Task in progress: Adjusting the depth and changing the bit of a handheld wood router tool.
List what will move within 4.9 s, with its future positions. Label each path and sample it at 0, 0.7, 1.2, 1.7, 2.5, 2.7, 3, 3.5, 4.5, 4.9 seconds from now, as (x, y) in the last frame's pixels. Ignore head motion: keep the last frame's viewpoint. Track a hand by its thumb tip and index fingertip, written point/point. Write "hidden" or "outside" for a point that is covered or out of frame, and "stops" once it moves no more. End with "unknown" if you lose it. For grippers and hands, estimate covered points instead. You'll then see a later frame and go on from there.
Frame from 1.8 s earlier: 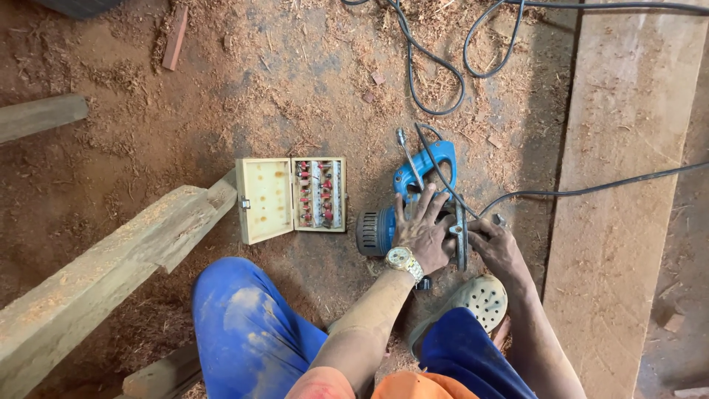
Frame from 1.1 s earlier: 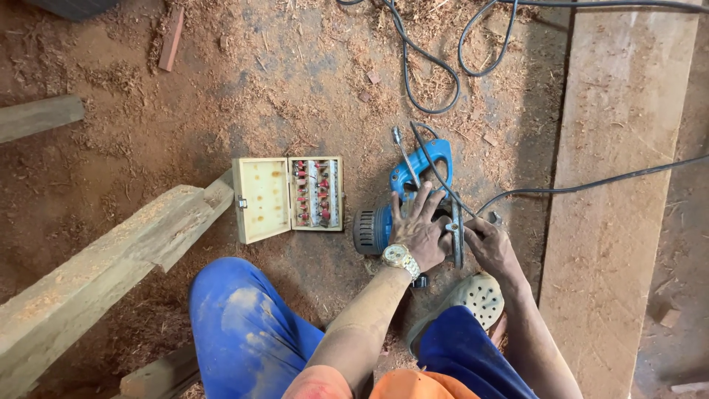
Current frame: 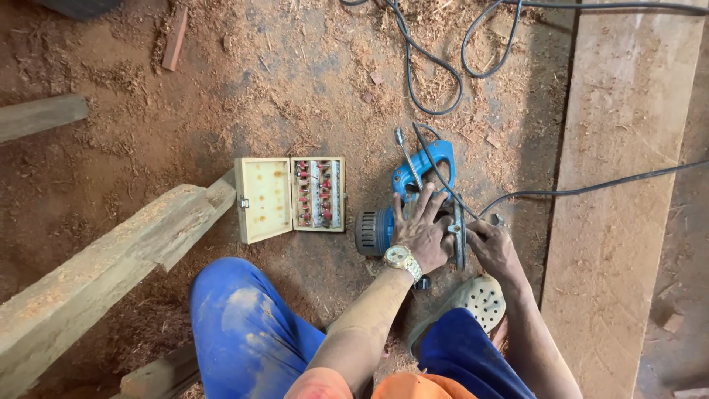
dark steel wrench: (498, 222) (498, 222) (498, 222) (498, 222) (498, 222) (498, 222) (498, 222) (502, 251) (505, 257) (511, 263)
left hand: (452, 244)/(446, 225) (447, 243)/(444, 234) (441, 245)/(440, 241) (450, 246)/(447, 226) (448, 246)/(446, 228) (447, 247)/(449, 229) (444, 246)/(446, 231) (430, 222)/(442, 213) (443, 241)/(443, 233) (447, 243)/(445, 228)
right hand: (463, 232)/(463, 229) (461, 233)/(458, 229) (460, 231)/(459, 229) (463, 235)/(461, 232) (461, 233)/(460, 229) (461, 233)/(462, 227) (461, 235)/(463, 226) (499, 274)/(511, 274) (510, 286)/(518, 284) (535, 301)/(534, 293)

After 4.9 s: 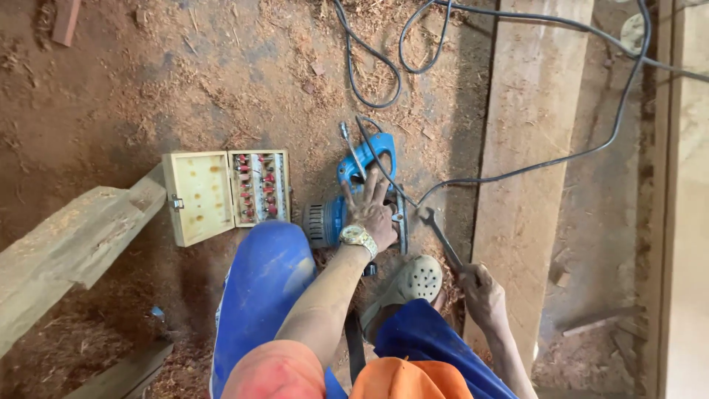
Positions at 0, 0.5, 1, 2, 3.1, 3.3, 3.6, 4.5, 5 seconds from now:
shiny steel wrench: (353, 153) (353, 153) (354, 144) (360, 153) hidden hidden hidden hidden (330, 178)
dark steel wrench: (445, 246) (511, 276) (402, 195) (393, 181) hidden hidden hidden hidden (405, 223)
left hand: (391, 233)/(388, 219) (375, 172)/(378, 169) (369, 122)/(368, 130) (388, 128)/(395, 139) (389, 149)/(395, 152) (394, 171)/(392, 194) (393, 188)/(399, 201) (399, 197)/(396, 212) (369, 188)/(395, 195)
right hand: (466, 278)/(465, 271) (538, 283)/(535, 277) (406, 171)/(414, 182) (383, 183)/(392, 184) (413, 121)/(402, 153) (410, 116)/(403, 147) (408, 112)/(400, 140) (399, 110)/(396, 132) (493, 99)/(444, 125)

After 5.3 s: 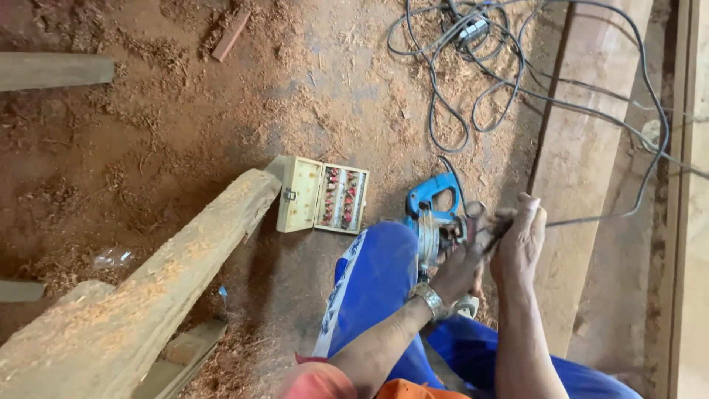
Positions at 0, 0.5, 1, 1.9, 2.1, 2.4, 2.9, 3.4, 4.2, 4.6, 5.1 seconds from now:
wooden router bit case: (320, 196) (320, 196) (332, 196) (342, 196) (337, 198) (336, 199) (343, 192) (366, 219) outside hidden hidden
shiny steel wrench: (472, 231) (471, 234) (482, 255) (457, 248) (457, 252) (462, 250) (409, 199) (461, 198) hidden hidden hidden
dark steel wrench: (496, 235) (480, 238) (491, 259) (463, 251) (463, 255) (468, 254) (415, 203) (474, 203) hidden hidden hidden
left hand: (479, 244)/(482, 267) (459, 240)/(437, 227) (318, 216)/(293, 192) (353, 219)/(329, 192) (340, 214)/(303, 200) (340, 211)/(305, 201) (334, 207)/(325, 197) (350, 245)/(354, 228) unknown
right hand: (536, 205)/(516, 203) (463, 274)/(459, 280) (470, 282)/(468, 287) (437, 267)/(437, 266) (438, 269)/(436, 268) (444, 266)/(444, 265) (398, 222)/(398, 217) (457, 240)/(448, 219) unknown

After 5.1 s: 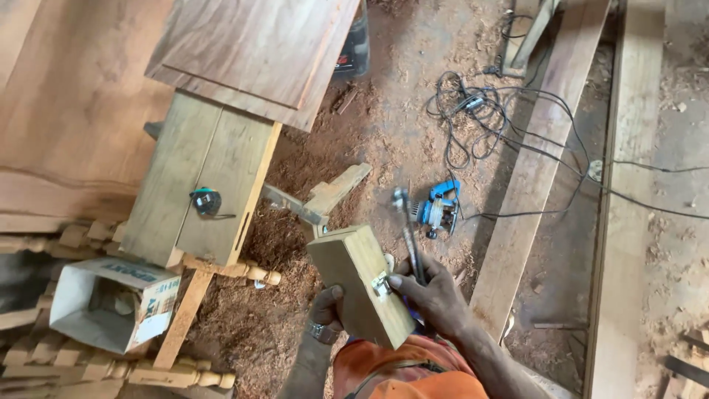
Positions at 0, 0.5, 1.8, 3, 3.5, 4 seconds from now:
wooden router bit case: (360, 284) (296, 302) (128, 380) (155, 298) (103, 302) hidden
shiny steel wrench: (407, 235) (370, 252) (206, 293) (136, 291) hidden hidden
dark steel wrench: (413, 242) (379, 248) (209, 289) (140, 287) hidden hidden
left hand: (339, 290)/(353, 276) (282, 316)/(286, 301) (112, 395)/(118, 398) (165, 303)/(160, 309) (113, 317)/(117, 314) (209, 326)/(209, 333)
right hand: (396, 278)/(399, 279) (384, 271)/(392, 275) (218, 291)/(218, 287) (151, 299)/(148, 288) (181, 320)/(178, 308) (324, 329)/(328, 341)

